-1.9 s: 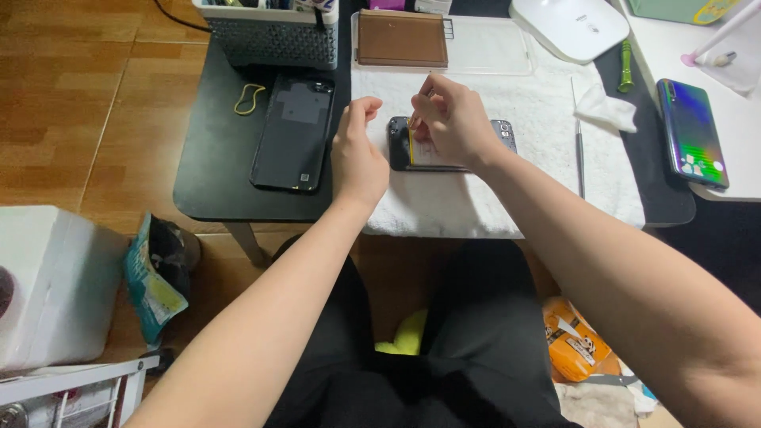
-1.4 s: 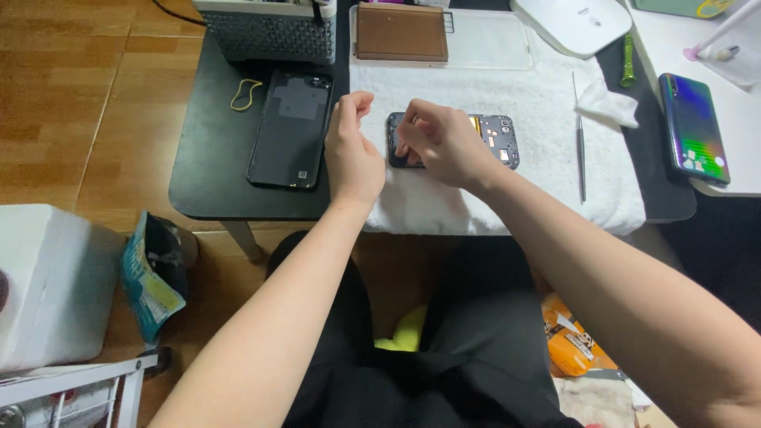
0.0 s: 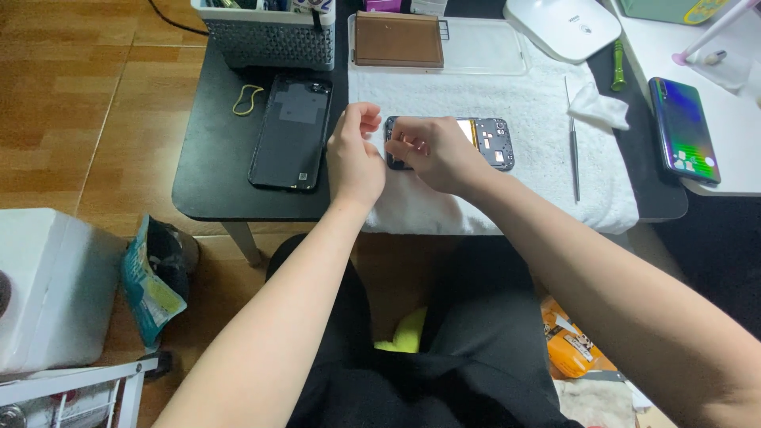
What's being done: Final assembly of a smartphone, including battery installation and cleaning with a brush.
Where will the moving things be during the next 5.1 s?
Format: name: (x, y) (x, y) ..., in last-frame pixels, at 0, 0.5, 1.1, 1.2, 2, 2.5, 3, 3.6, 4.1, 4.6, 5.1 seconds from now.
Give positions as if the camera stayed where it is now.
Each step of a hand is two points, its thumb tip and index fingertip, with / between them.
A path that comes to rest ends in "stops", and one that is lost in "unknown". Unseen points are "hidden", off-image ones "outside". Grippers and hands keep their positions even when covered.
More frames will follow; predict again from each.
small silver precision screwdriver: (407, 139) hidden hidden hidden hidden hidden hidden hidden hidden (475, 108) (475, 109)
left hand: (368, 149)/(377, 114) (374, 152)/(387, 119) (369, 155)/(389, 138) (369, 156)/(390, 140) (367, 150)/(387, 132) (368, 146)/(388, 132) (370, 152)/(387, 138) (371, 154)/(388, 139) (396, 96)/(404, 79) (430, 61)/(434, 62) (427, 68)/(435, 65)
right hand: (389, 146)/(393, 153) (387, 138)/(411, 160) (389, 145)/(398, 153) (392, 142)/(412, 162) (384, 128)/(411, 154) (383, 137)/(404, 148) (391, 142)/(414, 167) (390, 148)/(414, 164) (427, 124)/(440, 154) (474, 99)/(482, 132) (473, 98)/(481, 132)

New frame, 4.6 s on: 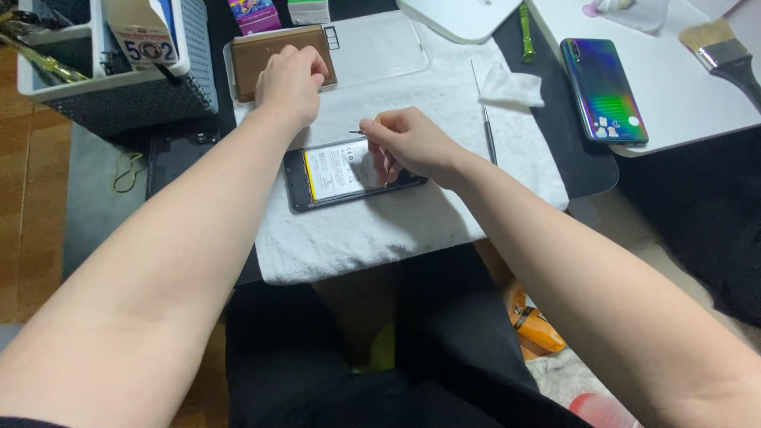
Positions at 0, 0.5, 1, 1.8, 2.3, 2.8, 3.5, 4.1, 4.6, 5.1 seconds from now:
small silver precision screwdriver: (363, 132) (362, 133) (363, 131) (361, 130) (349, 155) (328, 159) (318, 167) (320, 166) (315, 160) (307, 157)
left hand: (321, 77)/(325, 78) (322, 84)/(329, 79) (324, 76)/(327, 81) (335, 141)/(329, 134) (319, 172)/(317, 156) (309, 180)/(305, 160) (299, 177)/(295, 158) (303, 173)/(297, 154) (308, 176)/(303, 161) (298, 180)/(286, 161)
right hand: (360, 122)/(377, 156) (358, 121)/(375, 156) (360, 122)/(375, 155) (358, 132)/(359, 131) (341, 164)/(339, 156) (315, 170)/(313, 161) (309, 174)/(305, 170) (299, 167)/(312, 188) (309, 153)/(308, 156) (285, 151)/(299, 168)

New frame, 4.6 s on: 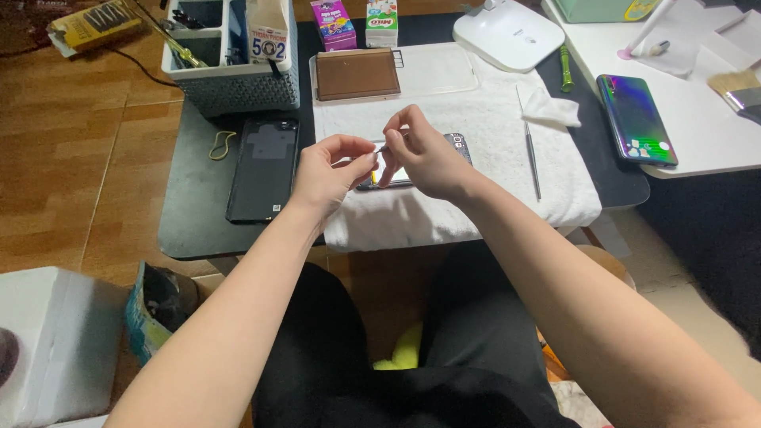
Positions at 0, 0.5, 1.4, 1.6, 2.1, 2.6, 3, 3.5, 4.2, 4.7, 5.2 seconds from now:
small silver precision screwdriver: (390, 140) (384, 138) (393, 131) (394, 132) (396, 133) (358, 129) (358, 131) (357, 132) (357, 128) hidden hidden
left hand: (378, 157)/(375, 145) (369, 160)/(360, 144) (377, 145)/(364, 132) (378, 145)/(367, 138) (346, 162)/(337, 142) (353, 162)/(353, 156) (347, 162)/(357, 157) (344, 166)/(356, 161) (347, 169)/(358, 160) (350, 167)/(359, 157) (345, 172)/(360, 164)
right hand: (388, 133)/(384, 138) (368, 130)/(374, 147) (383, 114)/(376, 133) (383, 117)/(379, 136) (379, 124)/(381, 145) (347, 125)/(354, 137) (349, 124)/(354, 136) (351, 124)/(355, 135) (341, 132)/(357, 131) (355, 133)/(350, 124) (343, 138)/(360, 134)

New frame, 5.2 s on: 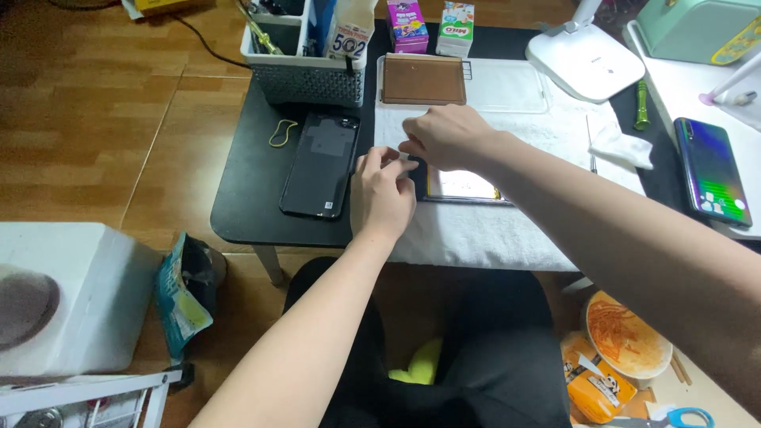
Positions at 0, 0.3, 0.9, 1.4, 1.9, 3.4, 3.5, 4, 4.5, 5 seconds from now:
left hand: (401, 179)/(416, 172) (400, 179)/(416, 172) (400, 181)/(414, 168) (403, 183)/(414, 169) (409, 180)/(416, 170) (408, 179)/(415, 166) (409, 179)/(414, 167) (407, 172)/(415, 166) (411, 162)/(420, 159) (407, 160)/(419, 171)
right hand: (405, 144)/(421, 142) (425, 156)/(422, 147) (417, 147)/(420, 139) (402, 148)/(418, 146) (416, 159)/(417, 150) (408, 155)/(416, 148) (407, 155)/(417, 145) (418, 145)/(424, 144) (473, 173)/(464, 164) (460, 174)/(463, 178)

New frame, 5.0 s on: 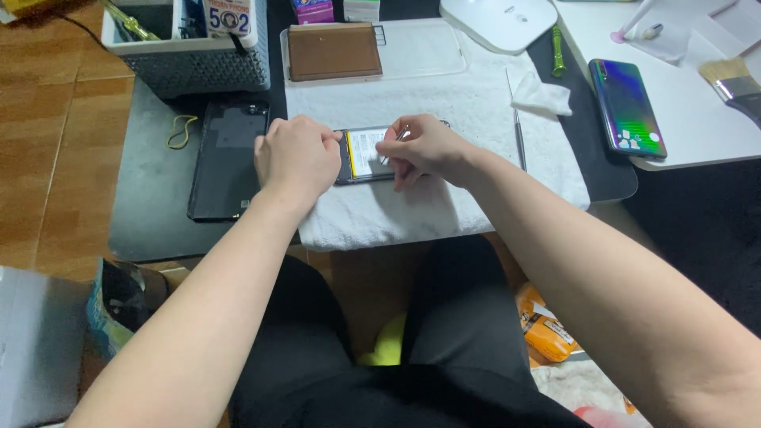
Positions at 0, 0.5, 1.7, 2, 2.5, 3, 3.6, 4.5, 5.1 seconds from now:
small silver precision screwdriver: (396, 141) (398, 129) (404, 123) (404, 123) (395, 121) (403, 143) (412, 148) (456, 156) (495, 143)
left hand: (323, 140)/(339, 151) (326, 139)/(338, 147) (365, 73)/(374, 78) (373, 70)/(371, 74) (358, 139)/(355, 130) (385, 158)/(377, 143) (396, 173)/(394, 157) (432, 166)/(425, 148) (479, 158)/(449, 113)
right hand: (378, 148)/(384, 151) (379, 115)/(401, 130) (381, 117)/(401, 127) (381, 116)/(400, 126) (382, 102)/(387, 128) (399, 120)/(389, 145) (403, 125)/(399, 157) (455, 124)/(442, 152) (497, 114)/(483, 141)

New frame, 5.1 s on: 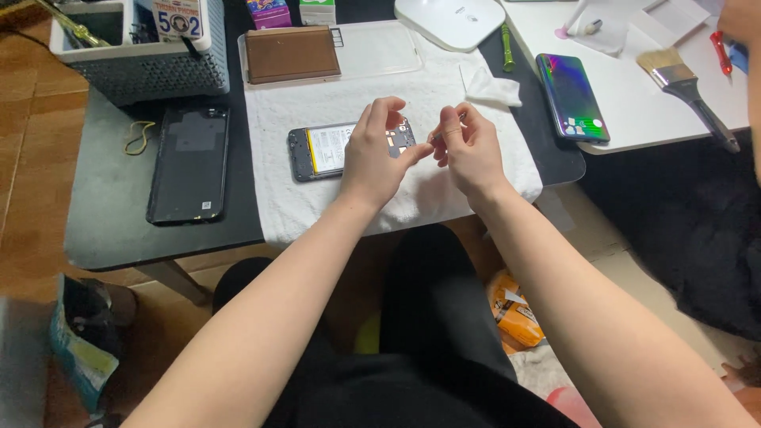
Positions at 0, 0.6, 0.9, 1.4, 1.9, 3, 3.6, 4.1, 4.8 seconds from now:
small silver precision screwdriver: (447, 133) (425, 132) (425, 131) (426, 132) (426, 132) (423, 132) (419, 133) (412, 128) hidden
left hand: (433, 148)/(401, 107) (371, 156)/(382, 157) (378, 161)/(394, 160) (386, 170)/(401, 163) (362, 155)/(378, 143) (362, 154)/(374, 149) (363, 154)/(377, 149) (376, 164)/(385, 159) (374, 166)/(383, 160)
right hand: (446, 105)/(436, 133) (416, 109)/(419, 131) (416, 108)/(420, 131) (417, 111)/(419, 134) (417, 111)/(420, 135) (412, 116)/(418, 135) (408, 125)/(419, 141) (395, 112)/(424, 135) (411, 142)/(415, 133)

